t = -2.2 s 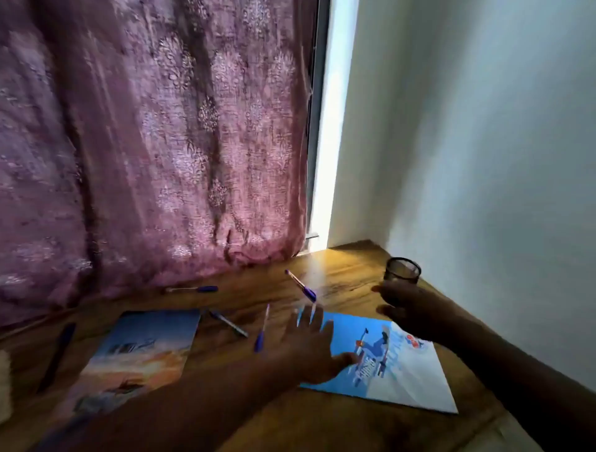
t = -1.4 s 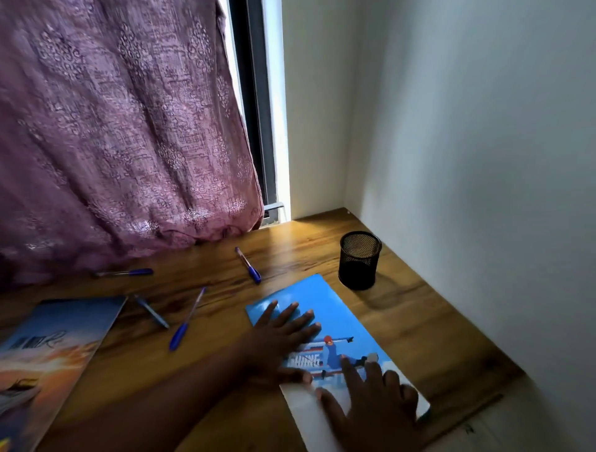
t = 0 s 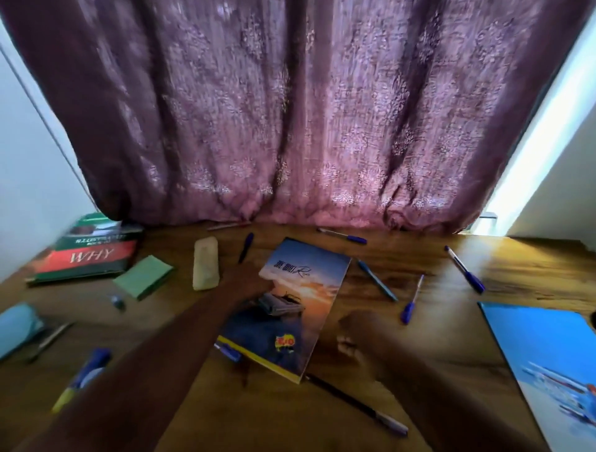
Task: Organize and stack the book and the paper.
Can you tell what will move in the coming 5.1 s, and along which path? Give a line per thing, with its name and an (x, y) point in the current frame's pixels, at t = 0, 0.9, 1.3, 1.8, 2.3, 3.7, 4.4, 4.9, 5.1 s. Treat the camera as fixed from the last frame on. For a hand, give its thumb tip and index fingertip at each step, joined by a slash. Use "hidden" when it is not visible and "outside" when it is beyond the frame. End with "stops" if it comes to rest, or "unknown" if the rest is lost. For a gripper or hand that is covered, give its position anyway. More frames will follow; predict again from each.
notebook with car and sunset cover: (287, 306) (286, 277) (397, 223) outside outside hidden hidden hidden hidden
green and red WHY book: (90, 250) (90, 250) (90, 250) (90, 250) (90, 250) (90, 250) (95, 237) (92, 248) (106, 256)
left hand: (278, 284)/(261, 269) (274, 243)/(268, 250) (377, 188)/(383, 182) (541, 329)/(541, 328) (525, 361)/(511, 351) (31, 278)/(36, 274) (53, 246)/(59, 245) (34, 256)/(33, 259) (45, 268)/(37, 272)
right hand: (338, 325)/(331, 327) (326, 282)/(319, 282) (426, 247)/(413, 247) outside outside (112, 269)/(103, 267) (113, 234)/(115, 240) (120, 243)/(122, 248) (132, 250)/(139, 255)

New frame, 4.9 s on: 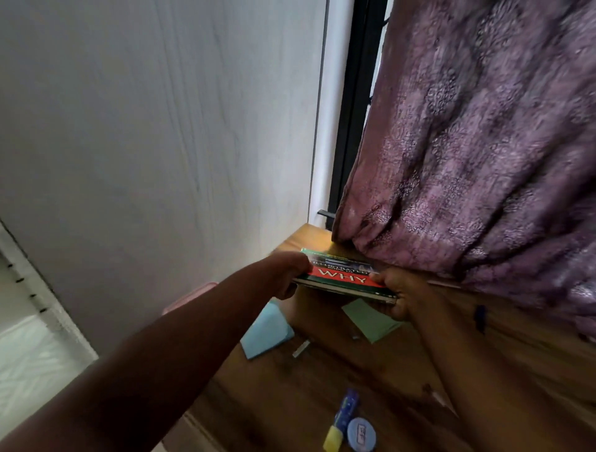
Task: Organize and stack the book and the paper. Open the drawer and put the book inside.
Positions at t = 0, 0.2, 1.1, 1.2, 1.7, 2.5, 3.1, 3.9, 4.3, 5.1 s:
green and red WHY book: (345, 274) (368, 291) hidden hidden hidden hidden hidden hidden hidden hidden
left hand: (311, 270)/(308, 271) (330, 290)/(325, 292) unknown
right hand: (367, 277)/(364, 281) (394, 295)/(392, 301) unknown

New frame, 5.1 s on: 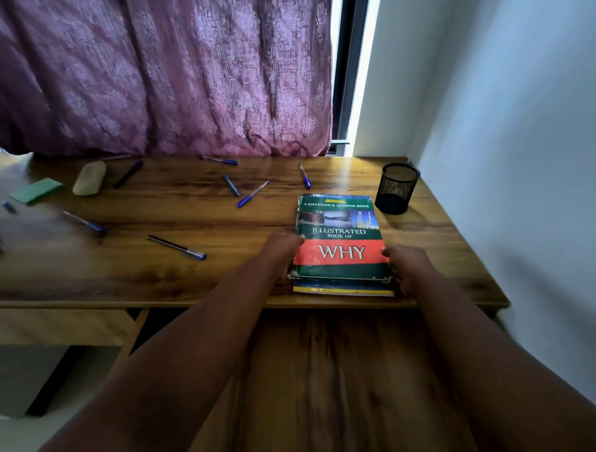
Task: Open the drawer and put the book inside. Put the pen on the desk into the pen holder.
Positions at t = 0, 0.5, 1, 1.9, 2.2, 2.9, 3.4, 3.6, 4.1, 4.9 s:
blue and white skiing notebook: hidden (418, 404) outside hidden hidden hidden hidden hidden hidden hidden
notebook with car and sunset cover: (343, 287) (415, 385) outside outside outside hidden hidden hidden hidden hidden
green and red WHY book: (340, 239) (381, 310) (434, 399) (403, 377) (406, 391) (397, 364) (397, 364) hidden hidden hidden
wooden desk drawer: (321, 396) (321, 396) (321, 396) (321, 396) (321, 396) (315, 439) (326, 356) (329, 339) (325, 326) hidden
left hand: (311, 240)/(309, 244) (337, 319)/(341, 327) (381, 416)/(383, 417) (366, 378)/(358, 373) (377, 441)/(358, 422) outside/(280, 395) (305, 360)/(281, 305) (304, 339)/(281, 290) (305, 335)/(283, 303) (255, 193)/(246, 188)
right hand: (379, 253)/(380, 256) (431, 310)/(421, 327) (487, 407)/(480, 432) (442, 402)/(444, 402) (434, 402)/(439, 409) (394, 421)/(395, 385) (356, 360)/(380, 294) (353, 339)/(371, 291) (349, 324)/(366, 298) (300, 186)/(299, 174)

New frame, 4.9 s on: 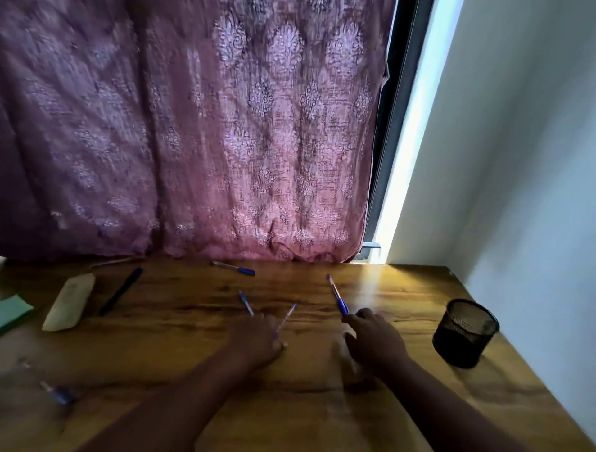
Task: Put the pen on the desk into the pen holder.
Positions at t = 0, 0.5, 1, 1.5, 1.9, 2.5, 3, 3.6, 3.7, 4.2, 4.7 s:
clear pen with blue cap: (338, 296) (335, 291) (494, 247) (478, 313) (472, 321) hidden hidden hidden hidden hidden hidden
clear pen with blue cap: (285, 320) (287, 303) (419, 246) (464, 307) (457, 312) hidden hidden hidden hidden hidden hidden
light blue pen: (247, 304) (247, 304) (247, 304) (247, 304) (247, 304) (247, 304) (257, 322) (314, 236) (360, 227) (472, 286) (453, 312)
clear pen with blue cap: (234, 268) (234, 268) (234, 268) (234, 268) (234, 268) (234, 268) (234, 268) (360, 208) (422, 207) (516, 284) (485, 314)
left hand: (285, 337)/(272, 325) (287, 307)/(280, 303) (425, 232)/(427, 225) (481, 297)/(483, 291) (478, 301)/(466, 290) (265, 309)/(268, 304) (248, 323)/(258, 319) (310, 227)/(312, 219) (356, 216)/(358, 211) (479, 267)/(483, 263) (457, 303)/(449, 300)
right hand: (343, 330)/(340, 310) (345, 307)/(344, 304) (525, 223)/(534, 205) (486, 290)/(481, 278) (481, 295)/(477, 282) (331, 262)/(324, 256) (243, 275)/(244, 267) (382, 213)/(380, 202) (443, 197)/(448, 183) (519, 269)/(522, 256) (478, 302)/(476, 285)

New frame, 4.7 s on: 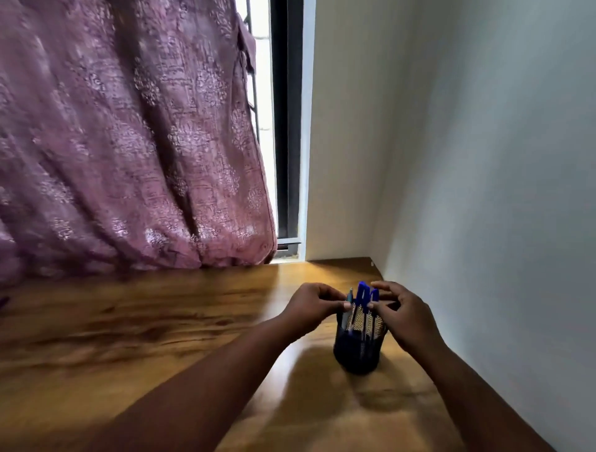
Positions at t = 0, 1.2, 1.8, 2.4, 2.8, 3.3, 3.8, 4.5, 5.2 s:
clear pen with blue cap: hidden outside (62, 286) (352, 273) (354, 307) hidden hidden hidden hidden
black pen with blue-tipped cap: hidden outside (166, 303) (390, 299) (371, 310) hidden hidden hidden hidden
dark pen with blue cap: outside outside outside outside outside outside outside outside (130, 258)
thin pink pen: outside outside outside outside outside outside hidden hidden (89, 225)
left hand: (348, 307)/(343, 302) outside (67, 267)/(51, 257) (354, 255)/(354, 249) (358, 295)/(358, 291) (293, 307)/(291, 305) outside (2, 286)/(8, 285) (95, 221)/(91, 219)
right hand: (369, 304)/(368, 284) outside (181, 329)/(155, 305) (394, 281)/(389, 269) (366, 305)/(370, 286) (330, 276)/(338, 254) (19, 335)/(32, 332) outside/(8, 301) (168, 222)/(169, 211)

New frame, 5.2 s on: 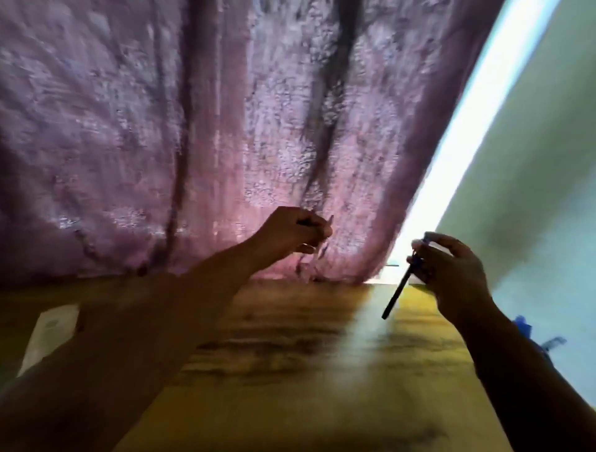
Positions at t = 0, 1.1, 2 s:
dark pen with blue cap: (404, 280) (566, 354) hidden
thin pink pen: (324, 238) (527, 356) hidden
left hand: (325, 234)/(325, 232) (540, 350)/(531, 344) (379, 420)/(357, 418)
right hand: (415, 247)/(425, 238) (552, 346)/(551, 330) (455, 426)/(447, 389)

